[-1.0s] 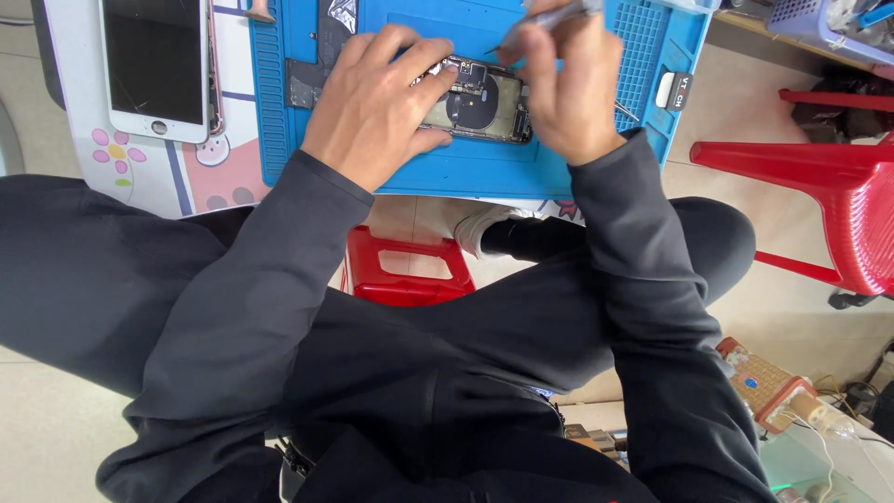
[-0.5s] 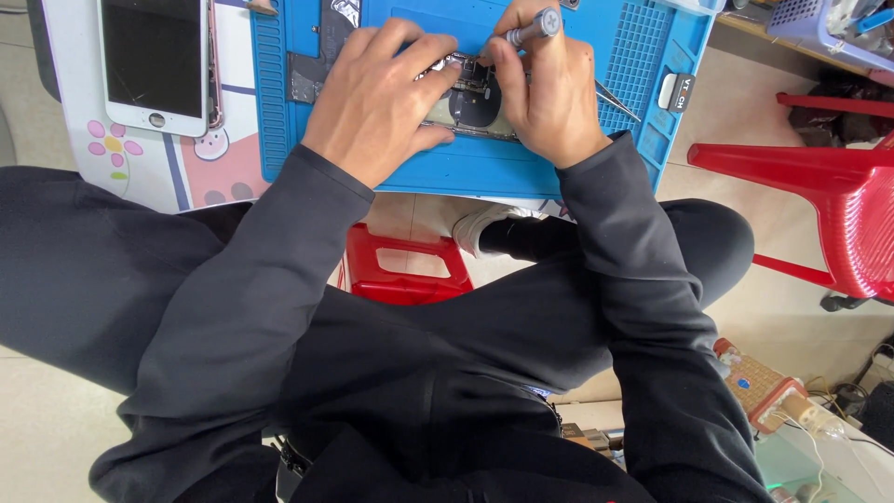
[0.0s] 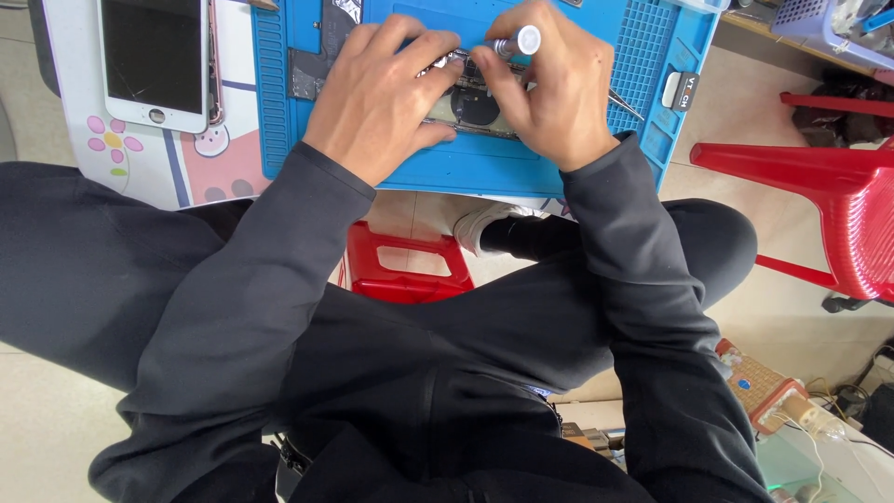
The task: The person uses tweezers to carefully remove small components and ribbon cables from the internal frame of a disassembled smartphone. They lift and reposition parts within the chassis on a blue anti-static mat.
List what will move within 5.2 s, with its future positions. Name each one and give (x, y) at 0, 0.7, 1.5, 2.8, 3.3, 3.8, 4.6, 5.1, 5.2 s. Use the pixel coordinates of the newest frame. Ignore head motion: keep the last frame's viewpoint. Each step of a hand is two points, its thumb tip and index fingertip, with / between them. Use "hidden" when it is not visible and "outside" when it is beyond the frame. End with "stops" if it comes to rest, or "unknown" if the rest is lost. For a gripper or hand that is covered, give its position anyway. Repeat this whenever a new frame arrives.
silver precision screwdriver: (514, 43) (501, 47) hidden (558, 14) hidden hidden hidden hidden hidden
curved metal tweezers: (616, 98) (616, 98) (616, 98) (616, 98) (616, 98) (616, 98) (687, 84) (585, 83) (565, 76)
right hand: (481, 48)/(500, 48) (492, 32)/(488, 22) (525, 27)/(504, 16) outside/(611, 19) unknown

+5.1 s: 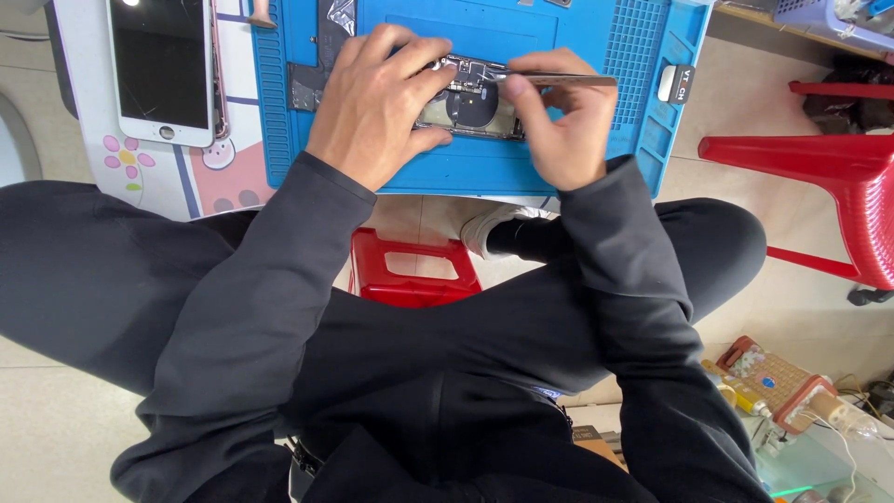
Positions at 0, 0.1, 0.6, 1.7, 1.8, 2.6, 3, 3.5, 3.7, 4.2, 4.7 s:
curved metal tweezers: (553, 80) (535, 74) (523, 72) (517, 79) (517, 81) (513, 85) (522, 73) (520, 73) (512, 82) (507, 86) (545, 85)
left hand: (446, 131)/(447, 64) (446, 131)/(448, 63) (447, 132)/(449, 64) (450, 132)/(448, 66) (450, 131)/(449, 64) (451, 128)/(449, 67) (451, 125)/(447, 66) (451, 127)/(445, 65) (450, 128)/(446, 64) (452, 128)/(446, 64) (471, 97)/(459, 76)
right hand: (515, 74)/(513, 68) (499, 73)/(496, 70) (493, 71)/(487, 67) (491, 71)/(484, 69) (492, 72)/(484, 71) (491, 76)/(483, 71) (493, 67)/(487, 67) (494, 69)/(486, 70) (490, 74)/(482, 71) (490, 78)/(482, 71) (515, 86)/(503, 92)

